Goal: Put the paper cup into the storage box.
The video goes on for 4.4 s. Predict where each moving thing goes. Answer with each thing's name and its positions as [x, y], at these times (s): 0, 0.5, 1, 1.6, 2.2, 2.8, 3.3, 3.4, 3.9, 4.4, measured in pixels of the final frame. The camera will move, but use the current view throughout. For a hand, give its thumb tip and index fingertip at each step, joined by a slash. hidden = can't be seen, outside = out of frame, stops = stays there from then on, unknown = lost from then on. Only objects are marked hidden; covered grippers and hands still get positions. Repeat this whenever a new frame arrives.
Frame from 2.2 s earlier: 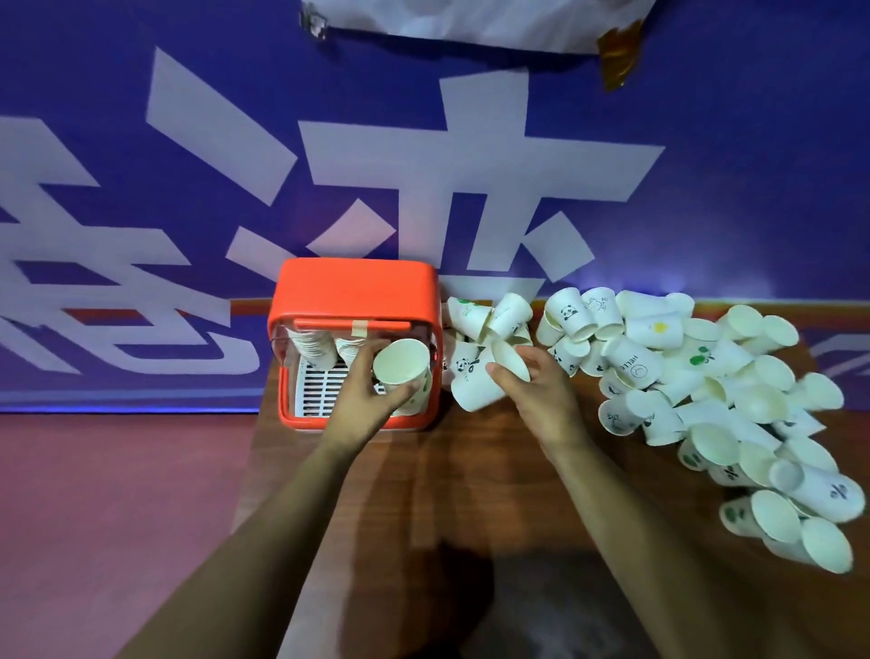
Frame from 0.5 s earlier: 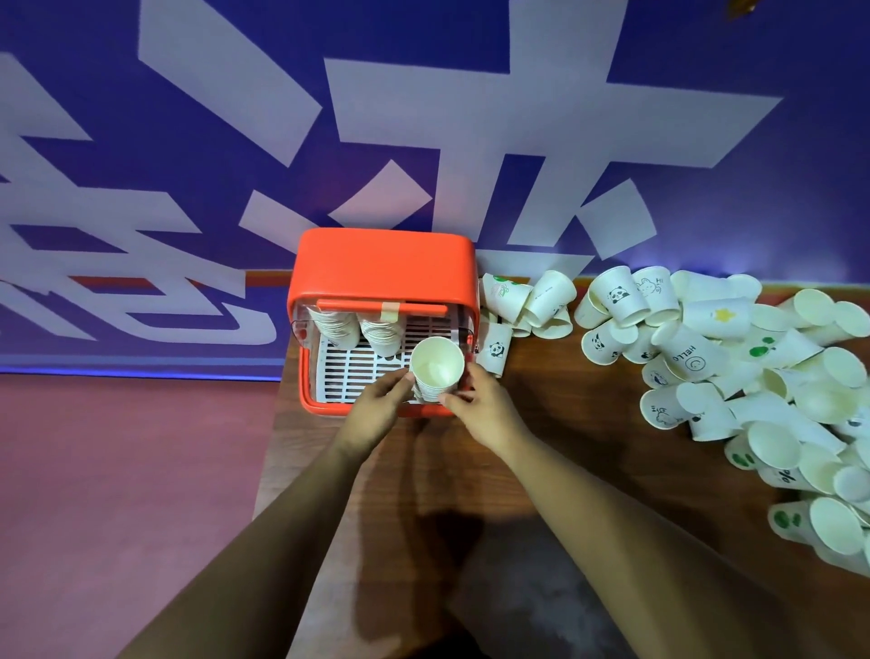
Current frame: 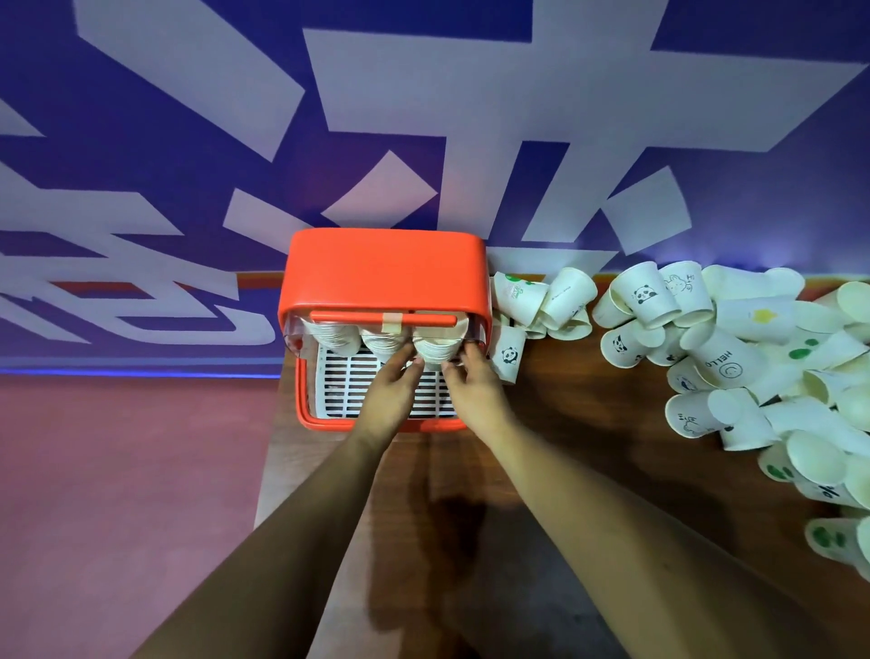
white paper cup with line drawing: [703, 412] [703, 412] [703, 412] [723, 410] [697, 452] [624, 498] [412, 463] [371, 444] [330, 379] [341, 382]
paper cup with green leaf print: [802, 459] [802, 459] [802, 459] [805, 457] [809, 463] [700, 488] [496, 450] [472, 443] [444, 404] [420, 400]
left hand: [424, 356]/[420, 340] [419, 373]/[420, 358] [602, 417]/[592, 393] [769, 440]/[719, 396] [727, 464]/[687, 414] [653, 560]/[603, 462] [426, 476]/[386, 426] [381, 458]/[335, 403] [344, 408]/[311, 357] [353, 406]/[315, 368]
right hand: [439, 361]/[445, 344] [473, 385]/[470, 360] [715, 461]/[724, 443] [801, 480]/[832, 462] [817, 498]/[842, 474] [739, 522]/[724, 488] [508, 486]/[520, 445] [476, 475]/[494, 435] [432, 419]/[454, 392] [407, 416]/[428, 389]

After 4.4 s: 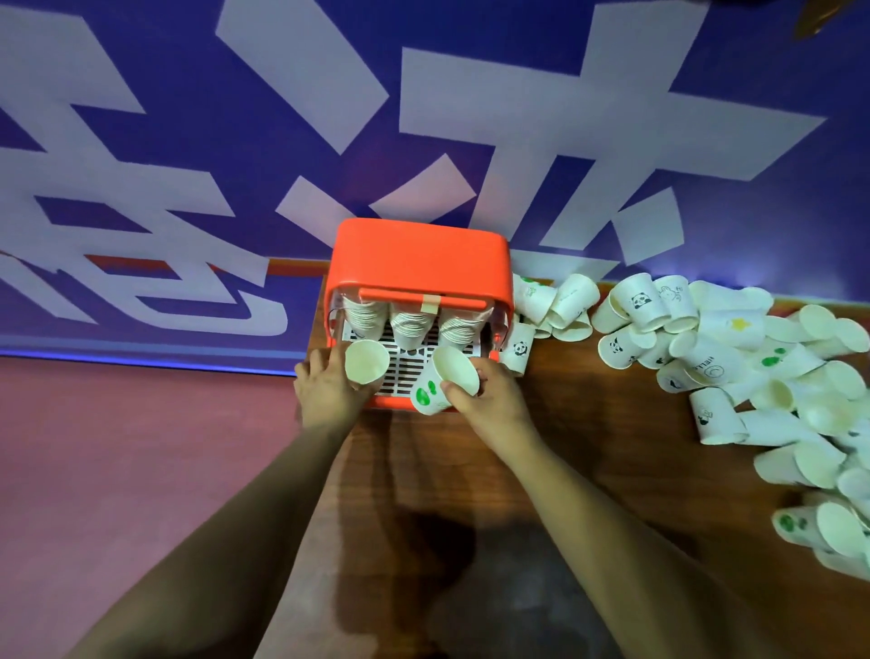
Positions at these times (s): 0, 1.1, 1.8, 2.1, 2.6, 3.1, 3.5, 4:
paper cup with green leaf print: [444, 379] [371, 367] [363, 358] stops
paper cup with panda print: [518, 347] [518, 347] [518, 347] [518, 347] [523, 333] [533, 364] [546, 383] [471, 380]
paper cup with panda print: [640, 302] [640, 302] [640, 302] [640, 302] [640, 302] [634, 293] [645, 330] [577, 382]
left hand: [380, 384]/[345, 348] [346, 374]/[345, 345] [353, 376]/[349, 365] [489, 399]/[483, 390] [556, 361]/[534, 336] [559, 375]/[528, 348] [583, 394]/[554, 358] [507, 400]/[469, 352]
right hand: [442, 385]/[455, 367] [360, 387]/[381, 343] [393, 380]/[410, 353] [557, 398]/[572, 379] [673, 339]/[697, 332] [638, 309]/[662, 295] [652, 342]/[669, 330] [590, 397]/[604, 346]

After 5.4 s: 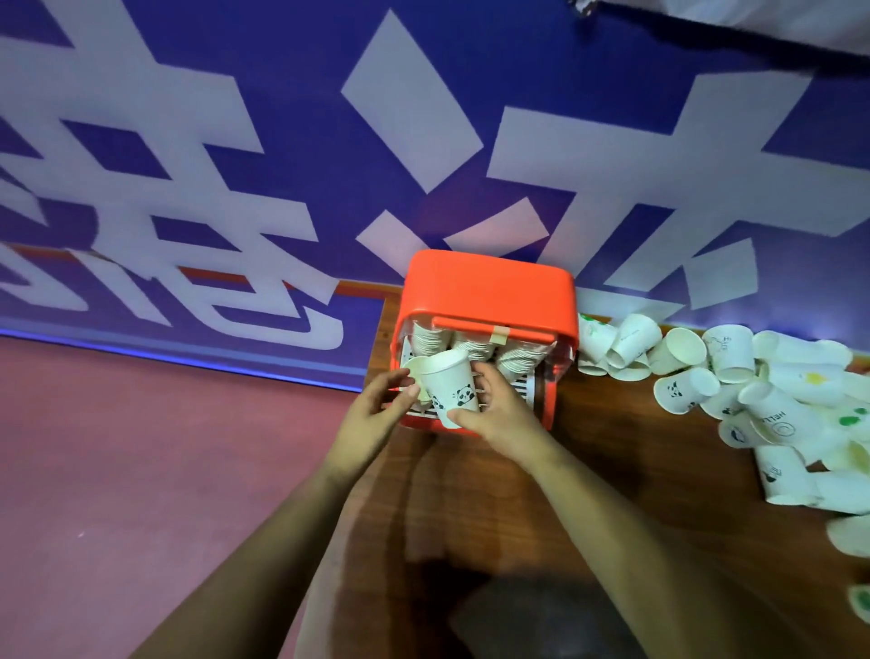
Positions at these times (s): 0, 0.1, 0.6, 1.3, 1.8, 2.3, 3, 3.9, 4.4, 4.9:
paper cup with panda print: [449, 386] [432, 382] [421, 366] [422, 378] [419, 381] [419, 381] [419, 381] [419, 381] [419, 381] hidden
paper cup with panda print: [684, 389] [684, 389] [684, 389] [684, 389] [684, 389] [684, 389] [696, 390] [657, 394] [521, 374] [429, 366]
paper cup with HELLO smiley: [778, 410] [778, 410] [778, 410] [778, 410] [778, 410] [778, 410] [759, 407] [743, 430] [596, 387] [534, 388]
left hand: [420, 390]/[416, 373] [414, 382]/[412, 362] [408, 381]/[404, 345] [410, 395]/[401, 359] [417, 398]/[415, 385] [623, 436]/[627, 433] [730, 397]/[708, 364] [675, 406]/[643, 363] [539, 395]/[520, 377] [455, 393]/[423, 339]
right hand: [445, 417]/[457, 369] [429, 417]/[437, 365] [420, 388]/[430, 347] [419, 399]/[439, 361] [485, 415]/[494, 389] [722, 435]/[734, 416] [778, 437]/[801, 411] [760, 454]/[777, 433] [616, 419]/[633, 373] [544, 419]/[560, 377]

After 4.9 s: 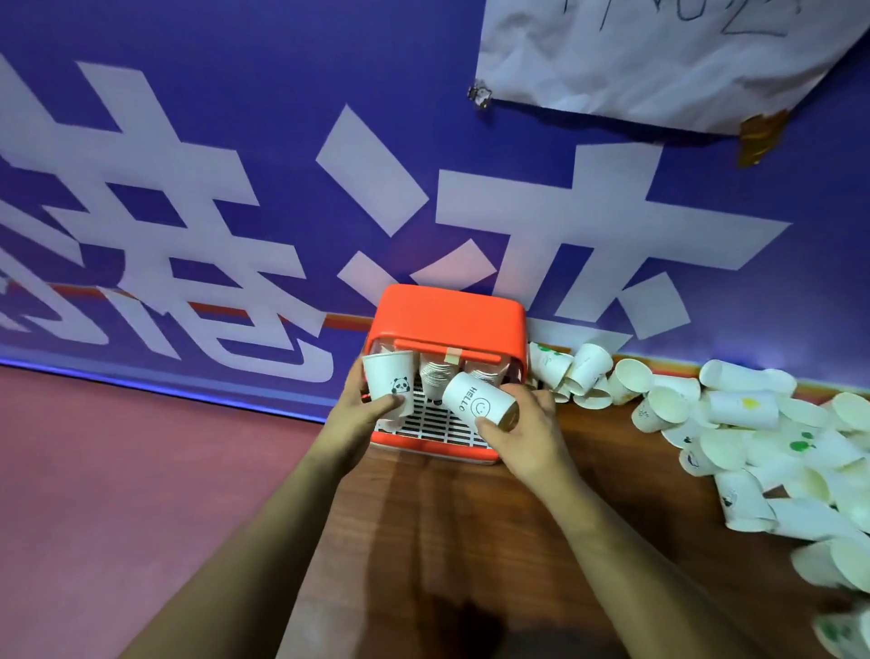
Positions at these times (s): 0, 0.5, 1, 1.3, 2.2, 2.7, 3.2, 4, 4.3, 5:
paper cup with panda print: [390, 382] [389, 384] [390, 389] [392, 403] hidden hidden hidden hidden hidden hidden
paper cup with HELLO smiley: [480, 401] [472, 400] [454, 397] [455, 392] [397, 406] stops
paper cup with green print: [549, 365] [549, 365] [549, 365] [549, 365] [549, 365] [549, 365] [549, 365] [553, 357] [573, 391] [426, 404]
white paper cup with small print: [661, 409] [661, 409] [661, 409] [661, 409] [661, 409] [661, 409] [661, 409] [656, 407] [656, 419] [555, 432]
left hand: [405, 401]/[383, 356] [400, 407]/[373, 363] [401, 406]/[375, 374] [401, 423]/[374, 379] [381, 405]/[387, 393] [371, 400]/[372, 391] [520, 450]/[529, 448] [561, 381]/[572, 349] [571, 417]/[566, 373] [442, 423]/[416, 384]
right hand: [480, 424]/[499, 389] [470, 413]/[492, 385] [451, 412]/[475, 381] [450, 409]/[481, 380] [386, 427]/[403, 380] [397, 421]/[421, 388] [613, 442]/[624, 425] [666, 442]/[668, 435] [674, 441]/[678, 437] [556, 445]/[575, 413]

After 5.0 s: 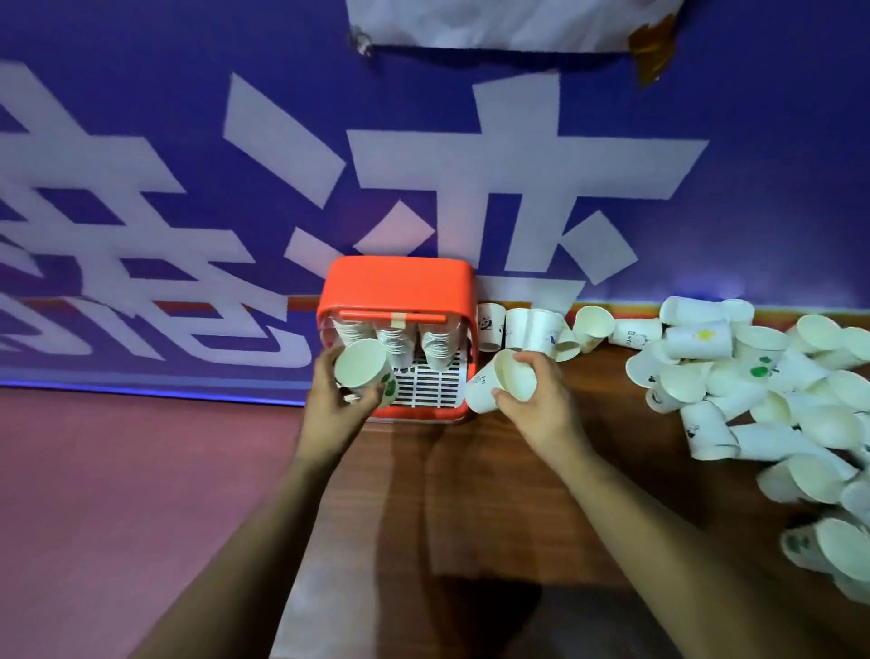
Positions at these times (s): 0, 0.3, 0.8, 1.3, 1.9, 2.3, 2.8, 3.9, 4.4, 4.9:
paper cup with green print: [364, 368] [318, 360] [346, 371] [348, 378] hidden hidden hidden hidden hidden hidden
white paper cup with small print: [499, 382] [449, 383] [404, 360] [361, 358] [350, 376] stops
paper cup with blue logo: [542, 333] [542, 333] [542, 333] [542, 333] [542, 333] [542, 333] [542, 333] [542, 358] [523, 381] [442, 371]
white paper cup with yellow mark: [591, 326] [591, 326] [591, 326] [591, 326] [591, 326] [591, 326] [591, 326] [602, 347] [591, 376] [538, 368]
left hand: [382, 385]/[351, 350] [344, 374]/[304, 350] [357, 390]/[336, 355] [345, 400]/[339, 362] [329, 380]/[335, 363] [324, 386]/[325, 375] [504, 377]/[505, 373] [553, 370]/[530, 329] [538, 397]/[510, 352] [459, 395]/[426, 345]
right hand: [495, 393]/[513, 360] [443, 393]/[471, 349] [397, 368]/[422, 326] [344, 379]/[371, 334] [345, 397]/[359, 364] [383, 404]/[402, 375] [589, 386]/[608, 369] [606, 355]/[622, 350] [588, 387]/[611, 376] [541, 379]/[554, 359]

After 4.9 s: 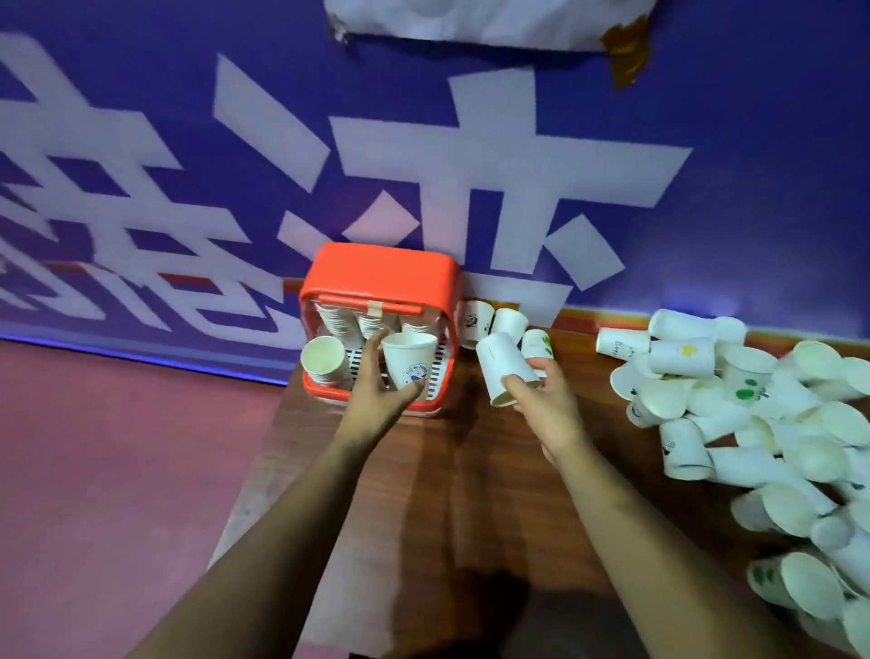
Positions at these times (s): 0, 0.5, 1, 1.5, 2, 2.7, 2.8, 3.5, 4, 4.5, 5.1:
paper cup with blue logo: [409, 361] [280, 333] [318, 345] [305, 356] hidden hidden hidden hidden hidden hidden hidden
white paper cup with yellow mark: [506, 367] [394, 358] [363, 339] [318, 345] [322, 355] stops
white paper cup with dark lettering: [508, 325] [508, 325] [508, 325] [508, 325] [508, 325] [508, 325] [508, 325] [507, 326] [515, 354] [479, 331] [306, 322]
paper cup with green leaf print: [537, 347] [537, 347] [537, 347] [537, 347] [537, 347] [537, 347] [537, 347] [539, 348] [551, 374] [532, 346] [393, 324]
left hand: [420, 387]/[393, 334] [300, 358]/[269, 311] [307, 367]/[303, 326] [291, 348]/[306, 345] [300, 357]/[311, 346] [384, 409]/[389, 391] [426, 402]/[430, 386] [514, 334]/[512, 318] [531, 358]/[511, 326] [494, 328]/[474, 302] [308, 340]/[285, 305]
right hand: [503, 378]/[521, 359] [383, 365]/[427, 345] [354, 349]/[389, 326] [303, 366]/[329, 323] [315, 377]/[334, 330] [467, 392]/[493, 372] [501, 385]/[527, 369] [529, 349]/[558, 350] [547, 382]/[567, 374] [526, 360]/[555, 328] [382, 347]/[417, 319]

